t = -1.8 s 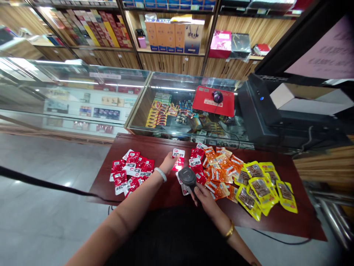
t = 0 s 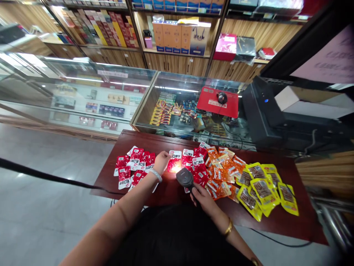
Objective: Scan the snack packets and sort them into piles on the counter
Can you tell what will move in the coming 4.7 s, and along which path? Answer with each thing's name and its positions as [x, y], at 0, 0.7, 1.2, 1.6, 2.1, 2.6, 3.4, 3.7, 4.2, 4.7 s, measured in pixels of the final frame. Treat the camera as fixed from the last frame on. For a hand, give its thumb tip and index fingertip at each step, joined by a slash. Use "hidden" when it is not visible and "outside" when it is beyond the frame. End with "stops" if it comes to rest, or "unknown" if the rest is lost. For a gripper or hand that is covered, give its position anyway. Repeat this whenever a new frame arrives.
black handheld barcode scanner: [186, 181] [187, 182] [187, 183] [189, 184] [186, 182] [186, 182] [190, 177] [187, 178] [183, 179] [184, 174]
red and white snack packet: [174, 161] [188, 164] [188, 164] hidden hidden hidden hidden hidden hidden hidden
red and white snack packet: hidden [151, 171] [167, 174] [177, 162] [186, 163] [186, 163] hidden hidden hidden hidden
red and white snack packet: hidden hidden [150, 161] [150, 161] [151, 160] [158, 162] [177, 170] hidden hidden hidden
red and white snack packet: hidden hidden hidden hidden hidden [143, 159] [143, 159] [143, 159] [159, 162] [170, 165]
left hand: [172, 154]/[169, 158] [152, 180]/[156, 171] [164, 167]/[161, 168] [176, 157]/[172, 159] [157, 166]/[150, 159] [165, 171]/[163, 160] [177, 171]/[175, 166] [169, 166]/[164, 158] [165, 172]/[160, 161] [168, 170]/[165, 167]
right hand: [193, 188]/[187, 185] [192, 188]/[188, 186] [193, 190]/[188, 187] [195, 191]/[189, 187] [192, 188]/[187, 186] [191, 189]/[187, 187] [196, 185]/[191, 183] [193, 186]/[189, 183] [188, 186]/[185, 185] [188, 180]/[185, 179]

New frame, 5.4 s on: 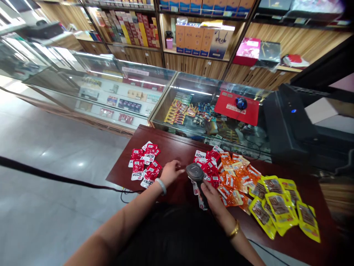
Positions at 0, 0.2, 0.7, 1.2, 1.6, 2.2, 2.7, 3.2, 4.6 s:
black handheld barcode scanner: [196, 177] [194, 179] [200, 180] [204, 179] [202, 178] [197, 180] [199, 179] [176, 173] [177, 170]
red and white snack packet: [149, 177] [145, 175] [169, 173] [192, 170] hidden hidden hidden hidden hidden
red and white snack packet: hidden [154, 169] [154, 169] [154, 169] [154, 169] [171, 174] [188, 170] hidden hidden
red and white snack packet: [138, 170] [138, 170] [138, 170] [138, 170] [138, 170] [138, 170] [138, 170] [138, 170] [146, 159]
left hand: [182, 171]/[180, 166] [157, 176]/[150, 169] [168, 174]/[164, 175] [191, 173]/[189, 172] [188, 170]/[188, 161] [169, 173]/[166, 168] [188, 170]/[186, 166] [160, 168]/[156, 165] [157, 157]/[148, 152]
right hand: [201, 184]/[197, 182] [199, 185]/[195, 182] [204, 187]/[199, 185] [210, 188]/[204, 185] [207, 187]/[202, 185] [202, 188]/[198, 187] [205, 188]/[199, 186] [182, 178]/[179, 176] [182, 175]/[180, 174]

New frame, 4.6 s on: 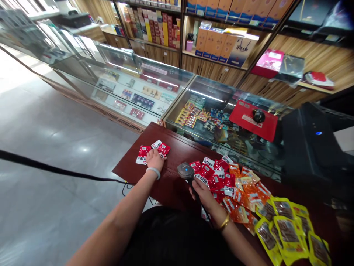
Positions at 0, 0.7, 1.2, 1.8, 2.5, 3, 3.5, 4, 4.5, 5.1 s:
black handheld barcode scanner: [187, 175] [192, 171] [196, 171] [191, 174] [194, 174] [190, 175] [196, 173] [197, 174] [193, 176] [200, 180]
red and white snack packet: [154, 157] [179, 164] hidden hidden hidden hidden hidden hidden hidden hidden
red and white snack packet: [159, 147] [159, 147] [159, 147] [160, 147] [183, 155] [194, 157] stops
red and white snack packet: hidden [156, 154] [156, 154] [156, 154] [156, 154] [156, 151] [184, 162] [182, 165] [179, 168] hidden
red and white snack packet: [143, 154] [143, 154] [143, 154] [143, 154] [143, 154] [143, 154] [143, 154] [143, 154] [157, 157] [186, 167]
left hand: [165, 157]/[158, 151] [178, 166]/[174, 164] [186, 167]/[184, 163] [165, 149]/[155, 144] [184, 152]/[180, 150] [158, 154]/[151, 151] [184, 167]/[180, 160] [183, 160]/[179, 156] [158, 157]/[152, 155] [186, 171]/[183, 167]
right hand: [193, 181]/[189, 179] [197, 178]/[193, 179] [200, 177]/[197, 182] [196, 181]/[192, 183] [199, 181]/[195, 184] [195, 182]/[192, 186] [201, 180]/[196, 182] [201, 180]/[197, 185] [197, 183]/[193, 185] [204, 189]/[199, 187]

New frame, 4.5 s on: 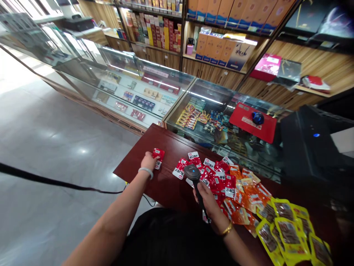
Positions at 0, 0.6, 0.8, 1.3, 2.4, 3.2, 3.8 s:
black handheld barcode scanner: [194, 177] [200, 181] [203, 183] [212, 191] [185, 170] [189, 173] [176, 169]
red and white snack packet: [158, 158] [186, 168] [187, 167] [185, 169] [171, 164] [167, 149] [167, 149]
red and white snack packet: hidden hidden hidden hidden [182, 174] [180, 167] [165, 166]
left hand: [159, 157]/[152, 156] [186, 172]/[183, 168] [188, 171]/[185, 166] [186, 178]/[179, 171] [167, 165]/[165, 162] [178, 170]/[175, 166] [162, 167]/[162, 165]
right hand: [198, 183]/[194, 185] [205, 190]/[200, 188] [208, 192]/[203, 191] [218, 202]/[211, 201] [189, 176]/[185, 180] [192, 178]/[189, 181] [180, 175]/[177, 173]

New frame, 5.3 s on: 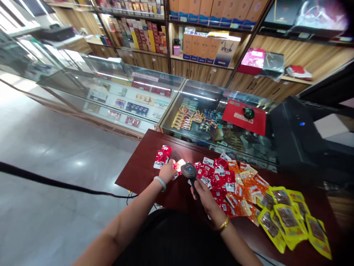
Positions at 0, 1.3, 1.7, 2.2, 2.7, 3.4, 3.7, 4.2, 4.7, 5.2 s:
black handheld barcode scanner: [190, 174] [198, 179] [185, 178] [195, 179] [209, 182] [203, 181] [187, 181] [193, 180] [213, 183] [197, 173]
red and white snack packet: [178, 168] [159, 168] hidden hidden hidden hidden hidden hidden hidden hidden
red and white snack packet: hidden [184, 170] [167, 168] [159, 165] [156, 173] stops
red and white snack packet: hidden hidden hidden hidden [198, 166] [187, 166] [180, 165] [164, 155] [168, 160] [168, 160]
red and white snack packet: hidden hidden hidden hidden hidden hidden hidden hidden [203, 167] [186, 168]
left hand: [177, 169]/[175, 165] [184, 175]/[180, 169] [168, 173]/[161, 169] [170, 163]/[162, 154] [200, 170]/[196, 163] [187, 164]/[186, 164] [178, 163]/[178, 163] [167, 157]/[161, 151] [202, 170]/[197, 164] [189, 172]/[184, 168]
right hand: [195, 181]/[191, 183] [203, 186]/[198, 185] [190, 184]/[187, 183] [200, 186]/[196, 185] [213, 189]/[209, 192] [207, 188]/[203, 188] [193, 187]/[188, 185] [198, 187]/[194, 187] [217, 190]/[212, 192] [202, 180]/[198, 181]

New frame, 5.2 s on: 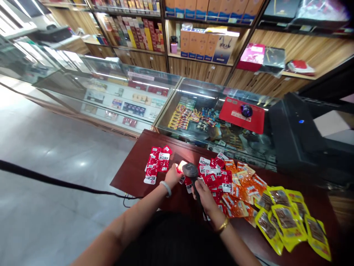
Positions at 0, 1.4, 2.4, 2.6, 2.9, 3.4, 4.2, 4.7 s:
black handheld barcode scanner: [191, 174] [190, 186] [194, 189] [211, 189] [222, 193] [200, 182] [201, 184] [227, 193]
red and white snack packet: [181, 169] [158, 170] hidden hidden hidden hidden hidden hidden
red and white snack packet: hidden [181, 167] [164, 174] [162, 178] [162, 178] [162, 178] hidden hidden
red and white snack packet: hidden hidden hidden [199, 180] [206, 172] [188, 173] [160, 177] [160, 177]
left hand: [184, 173]/[179, 169] [179, 166]/[177, 166] [170, 172]/[167, 167] [198, 182]/[197, 174] [208, 184]/[204, 175] [189, 177]/[186, 173] [187, 169]/[184, 163] [211, 179]/[209, 170]
right hand: [196, 181]/[192, 182] [195, 194]/[191, 190] [200, 197]/[196, 194] [216, 198]/[211, 201] [227, 202]/[222, 207] [205, 190]/[200, 189] [206, 191]/[202, 192] [231, 202]/[226, 207]

